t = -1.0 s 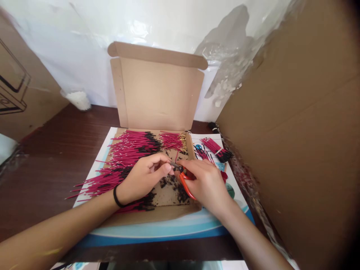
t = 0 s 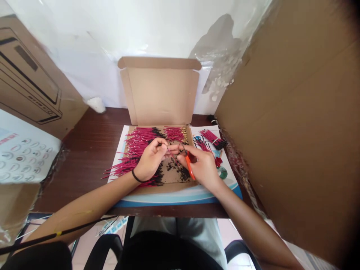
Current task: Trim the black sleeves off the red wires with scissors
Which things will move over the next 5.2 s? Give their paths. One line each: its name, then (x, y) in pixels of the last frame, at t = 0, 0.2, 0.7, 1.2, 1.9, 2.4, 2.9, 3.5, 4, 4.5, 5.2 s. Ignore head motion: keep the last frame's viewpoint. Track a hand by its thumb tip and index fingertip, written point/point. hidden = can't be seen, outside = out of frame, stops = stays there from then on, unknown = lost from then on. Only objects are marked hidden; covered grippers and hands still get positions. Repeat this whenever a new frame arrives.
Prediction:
red wire with black sleeve: (169, 147) (170, 149) (163, 146) (171, 152) stops
left hand: (170, 144)/(167, 146) (170, 145)/(167, 148) (165, 144)/(163, 144) (170, 150)/(175, 149) (175, 154)/(173, 153) stops
right hand: (180, 156)/(178, 146) (175, 159)/(174, 150) (178, 156)/(178, 149) (174, 160)/(174, 153) (180, 156)/(178, 149) stops

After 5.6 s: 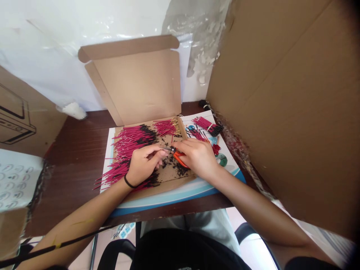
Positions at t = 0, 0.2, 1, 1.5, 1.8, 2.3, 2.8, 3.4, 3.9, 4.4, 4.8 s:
orange-handled scissors: (175, 154) (176, 154) (176, 154) (179, 154) (177, 158) (181, 153) (178, 154) (186, 151) (177, 153) (176, 156) (176, 156)
red wire with black sleeve: (163, 151) (163, 151) (163, 151) (156, 145) (159, 149) (159, 152) (158, 149) (149, 142) (160, 149) (161, 151) (161, 152)
left hand: (165, 151)/(167, 153) (165, 151)/(167, 153) (166, 151)/(168, 153) (155, 144)/(154, 142) (158, 145)/(158, 145) (154, 141)/(159, 145) (155, 145)/(161, 142) (149, 139)/(155, 139) (163, 148)/(167, 147) (166, 152)/(167, 150) (167, 153)/(167, 152)
right hand: (177, 149)/(172, 147) (176, 150)/(171, 145) (176, 150)/(172, 146) (169, 153)/(166, 139) (166, 159)/(162, 143) (169, 156)/(166, 136) (166, 158)/(163, 140) (168, 154)/(168, 141) (172, 151)/(169, 141) (172, 152)/(168, 145) (176, 150)/(173, 147)

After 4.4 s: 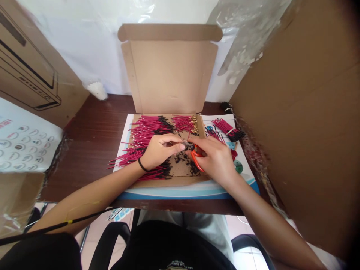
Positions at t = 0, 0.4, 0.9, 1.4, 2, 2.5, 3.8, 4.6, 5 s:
orange-handled scissors: (193, 153) (193, 153) (199, 148) (199, 152) (207, 140) (202, 145) (194, 151) stops
red wire with black sleeve: (181, 145) (180, 145) (180, 143) (169, 133) hidden hidden hidden hidden hidden
red wire with black sleeve: hidden hidden hidden hidden hidden (160, 140) (183, 142) stops
left hand: (186, 146)/(186, 145) (186, 147)/(185, 147) (179, 136)/(176, 135) (170, 124)/(169, 130) (160, 141)/(149, 144) (164, 142)/(160, 145) (186, 141)/(186, 145) (188, 144)/(184, 147) (188, 145)/(183, 145)
right hand: (191, 148)/(187, 140) (194, 147)/(191, 143) (192, 144)/(191, 135) (194, 146)/(190, 135) (208, 138)/(208, 137) (202, 143)/(201, 139) (194, 147)/(190, 136) (192, 148)/(188, 140) (189, 149)/(187, 141)

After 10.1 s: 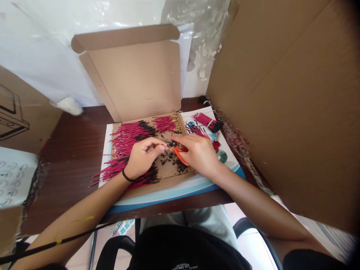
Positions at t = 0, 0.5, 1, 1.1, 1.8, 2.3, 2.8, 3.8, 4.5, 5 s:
red wire with black sleeve: (162, 145) (162, 146) (162, 145) (162, 145) (162, 143) (154, 146) (161, 143) stops
left hand: (166, 146)/(165, 147) (166, 146)/(165, 147) (166, 145)/(165, 147) (166, 145)/(165, 146) (162, 144)/(164, 142) (148, 133)/(152, 140) (161, 143)/(166, 140) (164, 146)/(162, 145) (164, 145)/(163, 145) (164, 144)/(166, 145)
right hand: (173, 147)/(170, 140) (172, 149)/(169, 143) (174, 147)/(169, 140) (174, 147)/(169, 140) (171, 147)/(168, 130) (168, 149)/(166, 130) (166, 153)/(164, 128) (172, 149)/(170, 143) (174, 144)/(173, 140) (174, 146)/(171, 141)

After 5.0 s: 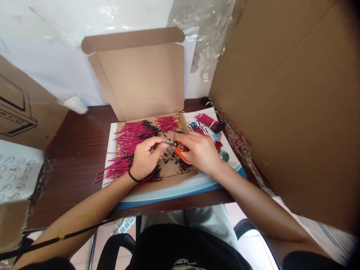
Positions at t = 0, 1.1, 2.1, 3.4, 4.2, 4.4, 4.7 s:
orange-handled scissors: (178, 149) (179, 150) (177, 151) (179, 154) (198, 137) (195, 136) (191, 140)
left hand: (168, 142)/(169, 144) (166, 142)/(171, 146) (167, 145)/(163, 144) (167, 145)/(162, 145) (159, 141)/(157, 146) (161, 145)/(162, 146) (158, 141)/(160, 144)
right hand: (177, 144)/(174, 140) (178, 145)/(179, 145) (176, 147)/(174, 144) (169, 153)/(166, 142) (202, 132)/(201, 132) (197, 132)/(198, 131) (192, 136)/(190, 132)

